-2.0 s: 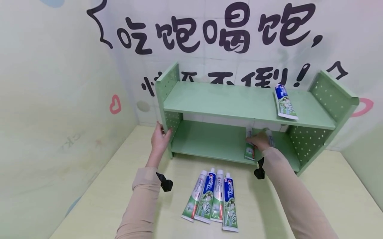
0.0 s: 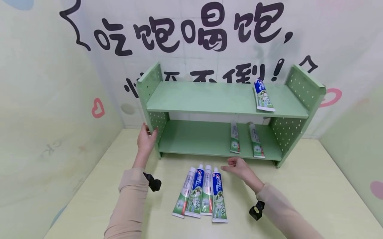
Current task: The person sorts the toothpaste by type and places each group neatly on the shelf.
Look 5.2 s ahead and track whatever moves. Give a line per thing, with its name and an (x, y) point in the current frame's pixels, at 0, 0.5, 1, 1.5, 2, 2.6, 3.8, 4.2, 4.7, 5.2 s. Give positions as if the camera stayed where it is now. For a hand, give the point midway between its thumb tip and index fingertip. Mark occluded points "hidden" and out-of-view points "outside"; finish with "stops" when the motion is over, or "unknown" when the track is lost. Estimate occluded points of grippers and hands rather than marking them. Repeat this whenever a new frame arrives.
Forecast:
blue and green Crest toothpaste tube: (218, 196) (218, 196) (218, 196) (219, 196) (219, 196) (220, 196) (220, 175) (220, 163) (226, 132) (231, 113)
right hand: (218, 163) (216, 173) (213, 182) (210, 184) (210, 185) (211, 183) (211, 160) (212, 147) (218, 119) (223, 102)

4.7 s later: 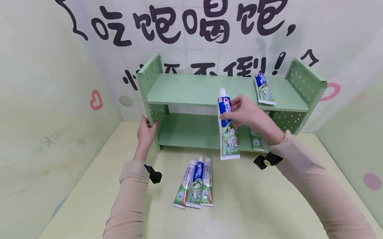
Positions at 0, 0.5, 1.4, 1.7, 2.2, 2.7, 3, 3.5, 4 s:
blue and green Crest toothpaste tube: (227, 125) (233, 105) (231, 91) stops
right hand: (219, 111) (225, 94) (223, 83) (223, 81) (227, 80) (225, 83) (224, 85) (228, 80) (228, 84)

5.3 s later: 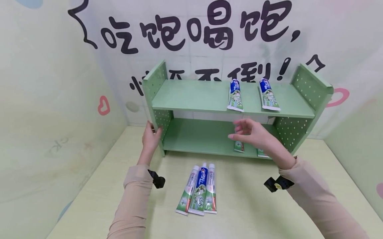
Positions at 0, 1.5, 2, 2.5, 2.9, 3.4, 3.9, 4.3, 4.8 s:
white and green toothpaste tube: (211, 189) (211, 189) (211, 189) (210, 189) (212, 191) (216, 186) (218, 173) (218, 166) (217, 160)
right hand: (225, 130) (207, 178) (204, 178) (203, 180) (205, 182) (210, 177) (211, 164) (212, 157) (211, 150)

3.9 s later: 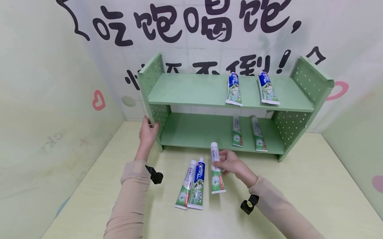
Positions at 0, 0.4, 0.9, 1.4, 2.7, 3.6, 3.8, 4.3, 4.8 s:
white and green toothpaste tube: (217, 168) (216, 161) (215, 154) (214, 145) (210, 133) stops
right hand: (210, 159) (210, 152) (209, 145) (209, 137) (205, 127) (207, 127) stops

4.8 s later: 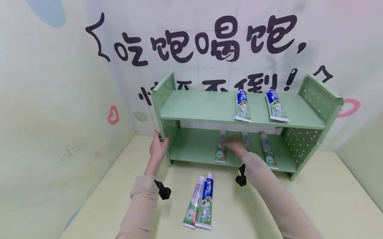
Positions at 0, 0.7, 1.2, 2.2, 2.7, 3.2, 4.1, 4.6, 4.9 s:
blue and green Crest toothpaste tube: (206, 202) (206, 202) (206, 202) (206, 202) (206, 201) (206, 201) (206, 201) (207, 200) (207, 194)
right hand: (218, 141) (216, 146) (212, 157) (205, 182) (204, 186) (200, 189) (200, 188) (201, 185) (200, 179)

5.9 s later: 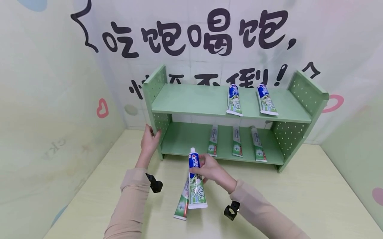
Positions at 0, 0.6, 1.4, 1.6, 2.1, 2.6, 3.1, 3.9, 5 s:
blue and green Crest toothpaste tube: (195, 179) (192, 169) (190, 141) (192, 137) (195, 120) (197, 105) (197, 99) (196, 98) (195, 96)
right hand: (188, 163) (184, 151) (183, 124) (183, 121) (189, 105) (192, 93) stops

